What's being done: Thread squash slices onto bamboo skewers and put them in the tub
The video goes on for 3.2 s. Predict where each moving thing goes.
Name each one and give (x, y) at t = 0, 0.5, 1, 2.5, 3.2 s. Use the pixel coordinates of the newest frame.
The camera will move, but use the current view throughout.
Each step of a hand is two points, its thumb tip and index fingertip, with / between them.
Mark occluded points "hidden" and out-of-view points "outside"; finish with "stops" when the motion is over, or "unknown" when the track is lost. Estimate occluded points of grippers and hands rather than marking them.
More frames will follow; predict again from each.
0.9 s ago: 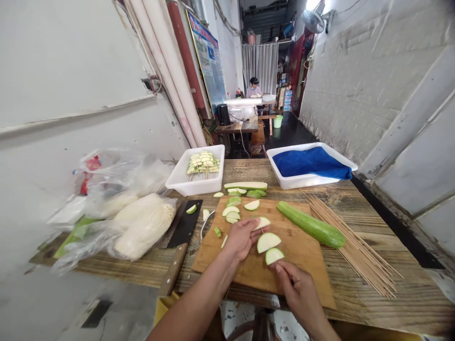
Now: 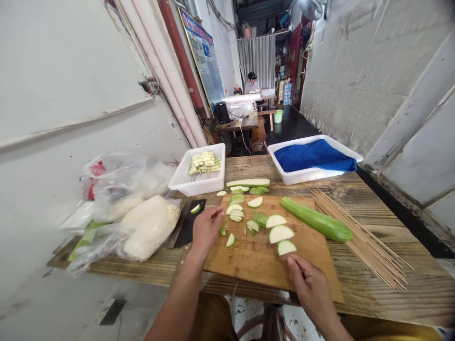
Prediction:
bamboo skewer with squash slices: (282, 236) (281, 236) (270, 242) stops
half-moon squash slice: (276, 221) (275, 221) (263, 228) stops
half-moon squash slice: (237, 214) (237, 213) (247, 209) (251, 212) (256, 214)
left hand: (223, 213)/(226, 208) (236, 215)/(240, 211) (247, 207)/(247, 206) (251, 209)/(252, 210) (255, 212)/(255, 212)
right hand: (290, 259)/(282, 259) (289, 259)/(281, 259) (283, 265)/(274, 265) stops

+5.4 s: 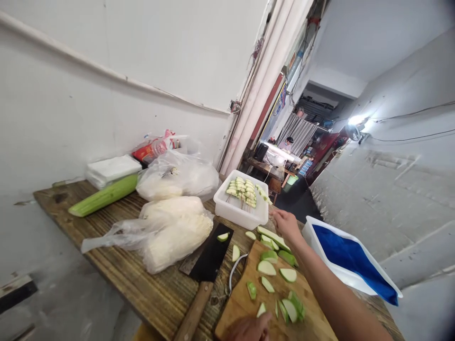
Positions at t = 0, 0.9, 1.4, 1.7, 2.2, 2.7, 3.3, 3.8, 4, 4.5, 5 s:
bamboo skewer with squash slices: (262, 194) (244, 188) hidden hidden hidden hidden hidden hidden hidden hidden hidden
half-moon squash slice: hidden hidden (288, 309) (288, 309) hidden hidden (303, 299) (285, 279) (270, 262) outside outside
right hand: (270, 212)/(270, 211) (247, 198)/(249, 195) outside/(382, 336) outside outside outside outside outside outside outside outside

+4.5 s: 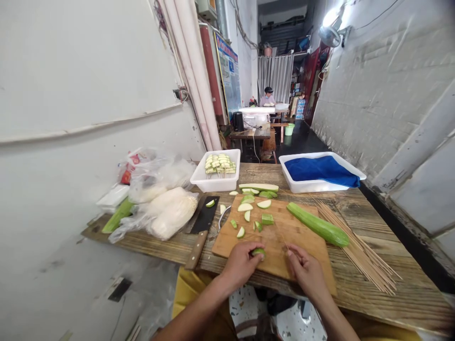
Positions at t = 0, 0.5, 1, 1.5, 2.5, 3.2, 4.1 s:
half-moon squash slice: (257, 252) (254, 243) stops
half-moon squash slice: hidden hidden hidden hidden hidden (251, 190) (246, 224)
left hand: (261, 253)/(265, 246) (243, 234)/(249, 223) (241, 206)/(242, 203) (251, 191)/(243, 196) (249, 195)/(251, 190) (252, 192)/(253, 190) (268, 199)/(275, 191)
right hand: (288, 251)/(284, 248) (288, 251)/(285, 250) (288, 252)/(284, 250) (289, 255)/(284, 252) (290, 258)/(283, 254) (291, 259)/(283, 255) (293, 261)/(284, 256)

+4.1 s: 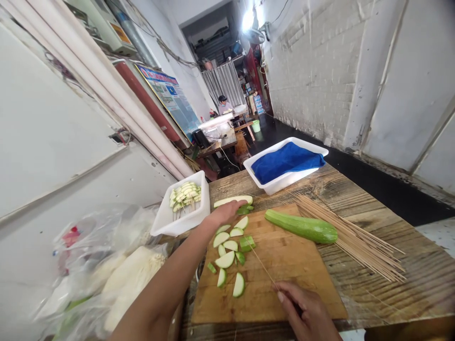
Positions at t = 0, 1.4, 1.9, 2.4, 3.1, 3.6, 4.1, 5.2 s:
bamboo skewer: (264, 268) (269, 273) (268, 271) (266, 269) (267, 267) (267, 265) (269, 267) (272, 274)
half-moon squash slice: hidden hidden hidden hidden (265, 216) (277, 233) stops
left hand: (243, 216)/(248, 202) (246, 213)/(251, 205) (261, 222)/(260, 206) (256, 213)/(260, 207) (253, 210)/(256, 205) (232, 212)/(235, 207) (234, 215)/(234, 209) (213, 274)/(213, 269)

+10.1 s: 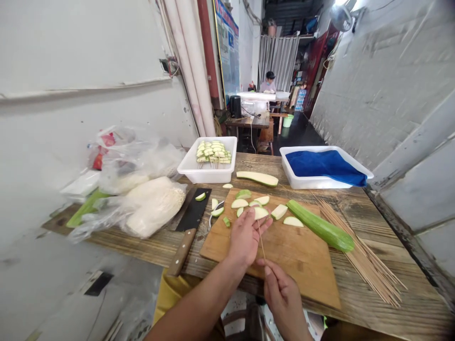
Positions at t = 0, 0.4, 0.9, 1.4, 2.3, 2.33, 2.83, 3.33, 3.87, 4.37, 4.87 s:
bamboo skewer: (263, 248) (263, 246) (265, 247) (266, 246) (277, 254) (277, 253) (301, 254) (308, 249) stops
half-moon squash slice: (259, 213) (261, 212) (264, 216) (267, 219) (278, 232) (275, 230) (301, 247) (309, 251) stops
left hand: (256, 209)/(260, 208) (258, 206)/(261, 207) (262, 210)/(266, 212) (264, 213)/(269, 214) (275, 225)/(278, 226) (273, 224)/(276, 224) (278, 231)/(280, 225) (250, 217)/(258, 211) (261, 225)/(265, 211) (261, 224)/(268, 209) (260, 204)/(259, 203)
right hand: (265, 267)/(256, 262) (265, 265)/(256, 261) (266, 262)/(256, 258) (267, 262)/(258, 259) (275, 248)/(265, 249) (275, 250)/(264, 251) (299, 259)/(291, 259) (309, 263)/(299, 261) (310, 263)/(300, 261) (311, 264)/(299, 262) (308, 265)/(297, 263)

